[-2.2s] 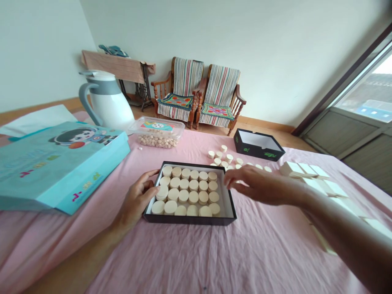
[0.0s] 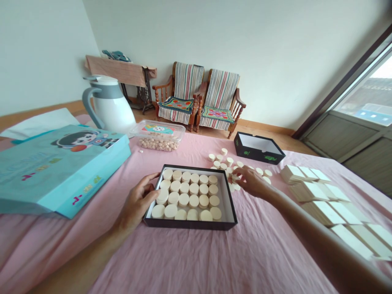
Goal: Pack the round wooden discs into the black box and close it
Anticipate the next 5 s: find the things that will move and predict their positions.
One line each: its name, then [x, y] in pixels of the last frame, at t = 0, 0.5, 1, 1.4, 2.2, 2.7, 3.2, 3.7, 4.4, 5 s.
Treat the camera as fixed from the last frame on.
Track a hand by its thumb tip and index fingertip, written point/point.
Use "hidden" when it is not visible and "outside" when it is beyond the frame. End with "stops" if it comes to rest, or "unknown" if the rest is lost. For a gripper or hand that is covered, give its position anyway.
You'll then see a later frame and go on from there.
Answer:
small stack of round wooden discs: [236, 177] [236, 179] [236, 180] [238, 184] stops
right hand: [237, 180]/[234, 177] [233, 180]/[235, 177] [231, 178]/[234, 179] [238, 188]/[236, 183] [239, 189]/[233, 183] [238, 187]/[237, 184] [238, 186]/[234, 182] [240, 186]/[238, 181] [243, 188]/[233, 178] [237, 188]/[233, 181]

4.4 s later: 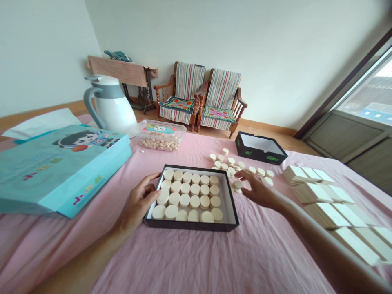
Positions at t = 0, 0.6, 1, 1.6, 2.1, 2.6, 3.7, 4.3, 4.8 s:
small stack of round wooden discs: [238, 185] [239, 185] [239, 175] [180, 205] [165, 206] [161, 197] stops
left hand: [162, 190]/[161, 175] [161, 190]/[161, 175] [162, 189]/[162, 175] [162, 188]/[162, 176] [149, 182]/[162, 176] [152, 181]/[163, 175] [163, 187]/[162, 176] stops
right hand: [245, 188]/[234, 178] [238, 189]/[234, 182] [237, 181]/[233, 174] [181, 214]/[174, 209] [166, 213]/[160, 209] [173, 205]/[164, 208] [243, 192]/[234, 184] [234, 186]/[234, 186] [229, 188]/[230, 186]

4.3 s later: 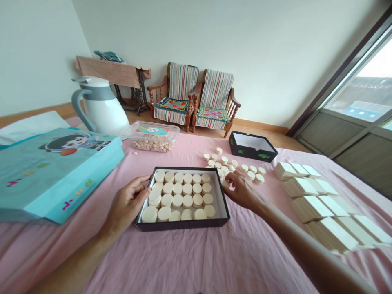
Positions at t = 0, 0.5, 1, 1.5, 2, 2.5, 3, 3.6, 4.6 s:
small stack of round wooden discs: [227, 185] [224, 186] [225, 186] [219, 183] [176, 190] [158, 183] [174, 172] [175, 183] [180, 187]
left hand: [153, 187]/[154, 177] [153, 188]/[153, 176] [153, 188]/[154, 177] [153, 188]/[154, 178] [147, 183]/[154, 177] stops
right hand: [226, 184]/[227, 184] [222, 186]/[223, 184] [224, 188]/[224, 186] [221, 188]/[219, 184] [176, 194]/[173, 187] [159, 188]/[156, 183] [172, 177]/[171, 173] [175, 189]/[173, 183] [180, 194]/[177, 186]

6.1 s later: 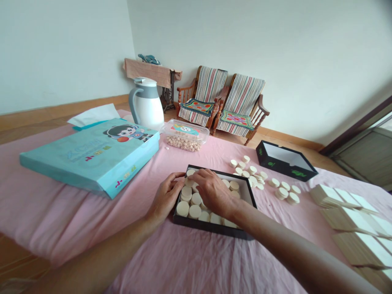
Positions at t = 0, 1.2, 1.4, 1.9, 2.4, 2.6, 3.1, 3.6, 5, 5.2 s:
left hand: [186, 179]/[187, 176] [187, 179]/[187, 175] [187, 182]/[184, 172] [193, 193]/[195, 188] [195, 194]/[195, 190] [189, 194]/[193, 189] [196, 202]/[192, 200] [198, 196]/[198, 188] [190, 180]/[187, 170] [189, 179]/[187, 171]
right hand: [201, 188]/[191, 185] [202, 190]/[197, 186] [216, 187]/[211, 183] [277, 214]/[273, 210] [272, 218]/[268, 214] [271, 217]/[267, 214] [270, 218]/[265, 215] [268, 219]/[262, 215] [299, 194]/[291, 186] [290, 192]/[283, 185]

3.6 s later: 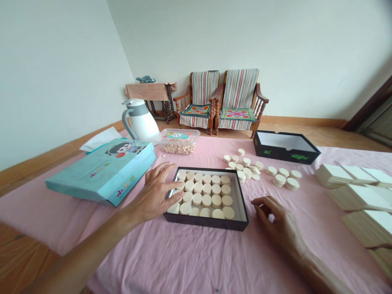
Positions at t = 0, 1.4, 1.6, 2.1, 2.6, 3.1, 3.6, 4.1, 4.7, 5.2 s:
small stack of round wooden discs: [279, 180] [279, 180] [278, 178] [277, 178] [275, 180] [232, 174] [206, 186] [207, 187] [209, 183] [218, 187]
left hand: [182, 194]/[185, 187] [177, 181]/[178, 173] stops
right hand: [259, 208]/[254, 205] [293, 178]/[285, 171] [284, 178]/[278, 172] [279, 179]/[277, 179] [277, 179]/[276, 180] [232, 177]/[231, 175] [207, 188]/[207, 185] [207, 189]/[205, 184] [211, 187]/[208, 181] [221, 190]/[217, 184]

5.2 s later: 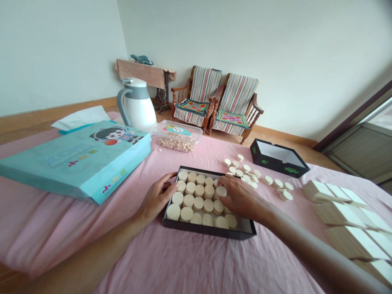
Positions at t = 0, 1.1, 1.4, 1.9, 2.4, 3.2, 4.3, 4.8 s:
small stack of round wooden discs: [220, 192] [210, 180] [211, 180] [211, 181] [224, 179] [221, 184] stops
right hand: [226, 197]/[221, 190] [212, 184]/[212, 180] [213, 185]/[213, 181] [214, 185]/[214, 180] [224, 184]/[223, 179] [228, 186]/[227, 188] [219, 186]/[225, 187] [222, 186]/[223, 186]

